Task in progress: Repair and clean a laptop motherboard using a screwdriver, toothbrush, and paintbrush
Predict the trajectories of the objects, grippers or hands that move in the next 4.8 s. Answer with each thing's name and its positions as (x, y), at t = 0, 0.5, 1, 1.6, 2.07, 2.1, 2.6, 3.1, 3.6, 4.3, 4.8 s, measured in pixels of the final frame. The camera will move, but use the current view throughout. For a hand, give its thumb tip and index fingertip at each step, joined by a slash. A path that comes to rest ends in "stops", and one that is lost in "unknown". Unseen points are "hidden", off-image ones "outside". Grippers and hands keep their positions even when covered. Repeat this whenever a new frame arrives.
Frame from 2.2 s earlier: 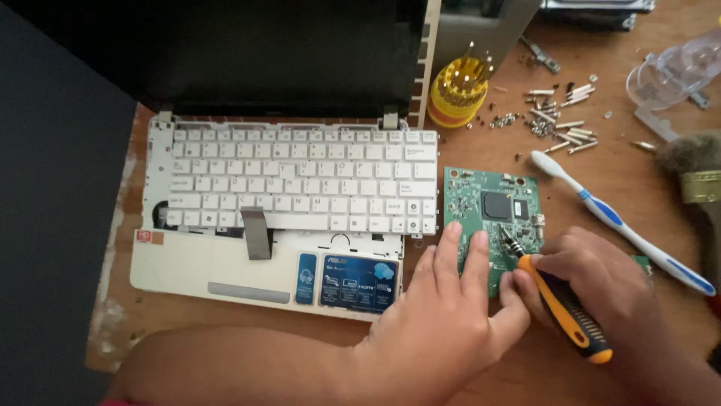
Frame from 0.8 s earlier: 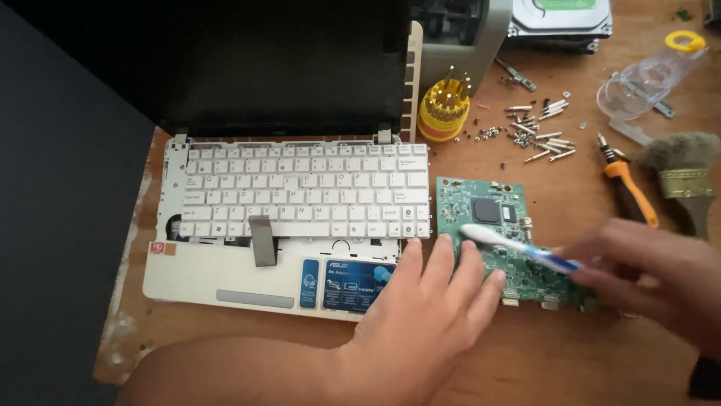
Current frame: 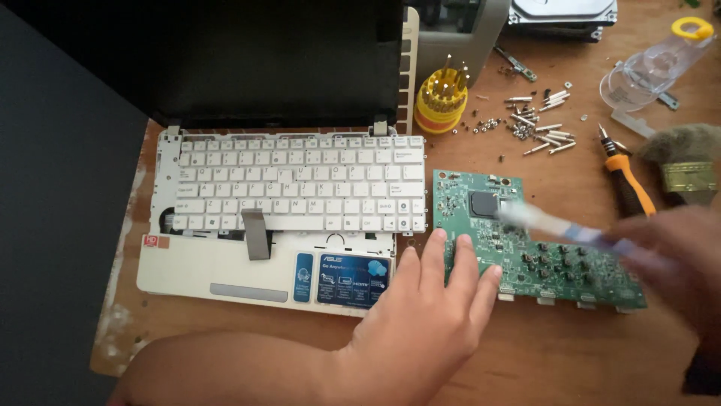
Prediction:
orange and black screwdriver: (625, 177) (625, 177) (625, 177) (625, 177) (625, 177) (619, 175) (693, 182) (550, 266) (556, 278) (534, 283) (550, 287)
white and blue toothbrush: (591, 238) (567, 256) (562, 257) (622, 205) (614, 217) stops
left hand: (472, 301)/(499, 269) (477, 301)/(498, 268) (476, 301)/(499, 268) (474, 295)/(497, 269) (473, 297)/(493, 269) (473, 296)/(493, 269) (487, 282)/(484, 264) (496, 273)/(479, 264) (497, 276)/(480, 262) (497, 281)/(477, 257) (490, 283)/(478, 259)
right hand: (606, 268)/(589, 254) (603, 282)/(585, 260) (592, 284)/(575, 265) (631, 241)/(629, 223) (625, 202)/(653, 186) (622, 201)/(647, 181) (668, 228)/(666, 221) (529, 270)/(540, 245) (532, 273)/(539, 263) (515, 285)/(533, 283) (523, 279)/(532, 269)

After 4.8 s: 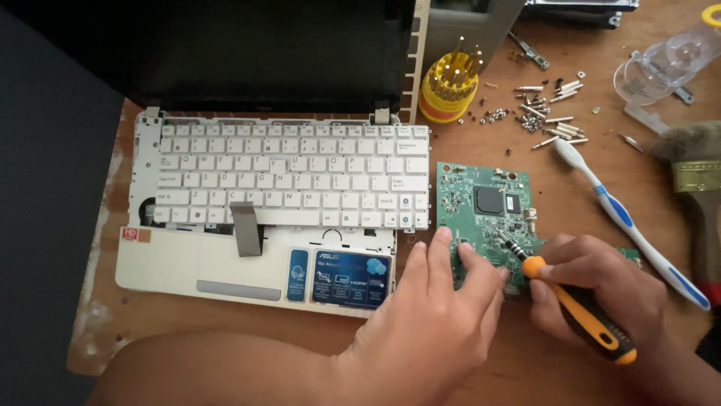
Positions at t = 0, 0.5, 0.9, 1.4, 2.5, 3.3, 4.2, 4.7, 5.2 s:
orange and black screwdriver: (566, 297) (563, 296) (552, 295) (554, 296) (565, 280) (584, 253) (593, 271) (588, 269) (588, 268)
right hand: (529, 281)/(539, 271) (529, 284)/(542, 279) (521, 287)/(539, 281) (522, 287)/(536, 279) (529, 269)/(539, 258) (554, 260)/(574, 225) (549, 262)/(563, 250) stops

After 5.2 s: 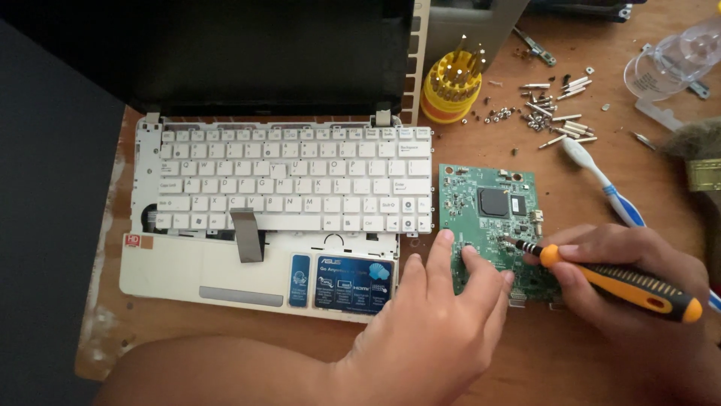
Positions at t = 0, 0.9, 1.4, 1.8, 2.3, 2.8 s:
orange and black screwdriver: (598, 276) (560, 296) (585, 291) (570, 298) (560, 289) (587, 278)
left hand: (507, 289)/(498, 266) (502, 295)/(482, 259) (509, 287)/(486, 263) (512, 286)/(476, 256) (507, 293)/(486, 262) (501, 298)/(501, 273)
right hand: (555, 269)/(572, 258) (528, 287)/(539, 272) (544, 279)/(559, 267) (535, 285)/(545, 268) (529, 284)/(542, 269) (545, 270)/(564, 262)

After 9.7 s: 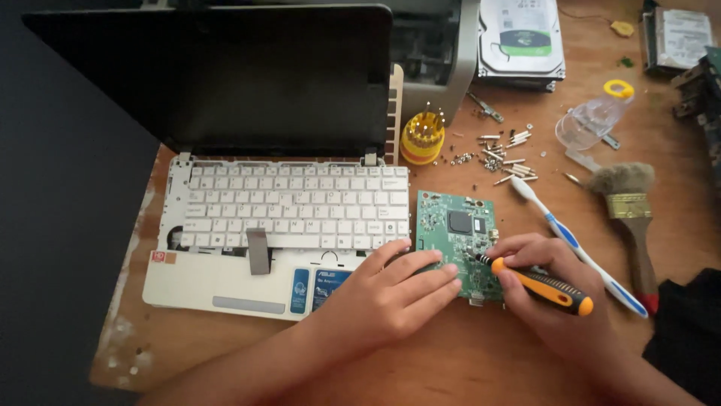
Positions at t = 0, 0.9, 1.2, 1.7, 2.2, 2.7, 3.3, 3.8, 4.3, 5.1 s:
orange and black screwdriver: (531, 283) (508, 285) (521, 290) (513, 286) (511, 289) (501, 282) (506, 284) (516, 294) (523, 289) (502, 293)
left hand: (439, 287)/(452, 285) (454, 275)/(452, 279) (452, 271)/(450, 280) (454, 268)/(447, 283) (455, 268)/(448, 284) (454, 267)/(445, 287) (455, 269)/(444, 291) (452, 273)/(446, 291) stops
right hand: (499, 274)/(514, 268) (487, 279)/(494, 270) (490, 280)/(499, 268) (490, 277)/(502, 269) (488, 280)/(500, 273) (480, 275)/(490, 266) (483, 279)/(494, 269) (491, 283)/(504, 276) (498, 274)/(510, 271) (479, 278)/(494, 270)

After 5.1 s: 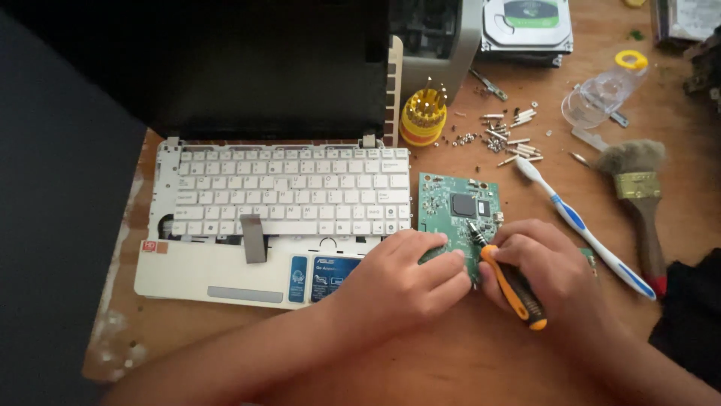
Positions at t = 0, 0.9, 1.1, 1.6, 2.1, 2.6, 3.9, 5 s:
orange and black screwdriver: (508, 279) (549, 218) (556, 231) (556, 235) (536, 267) (585, 208) (541, 261) (536, 269)
left hand: (459, 262)/(450, 280) (494, 285)/(504, 265) (497, 288)/(506, 268) (495, 284)/(504, 268) stops
right hand: (483, 263)/(499, 255) (503, 220)/(526, 207) (510, 216)/(529, 211) (515, 215)/(535, 223) (497, 235)/(514, 243) (532, 198)/(544, 198) (503, 238)/(518, 244) (501, 238)/(513, 241)

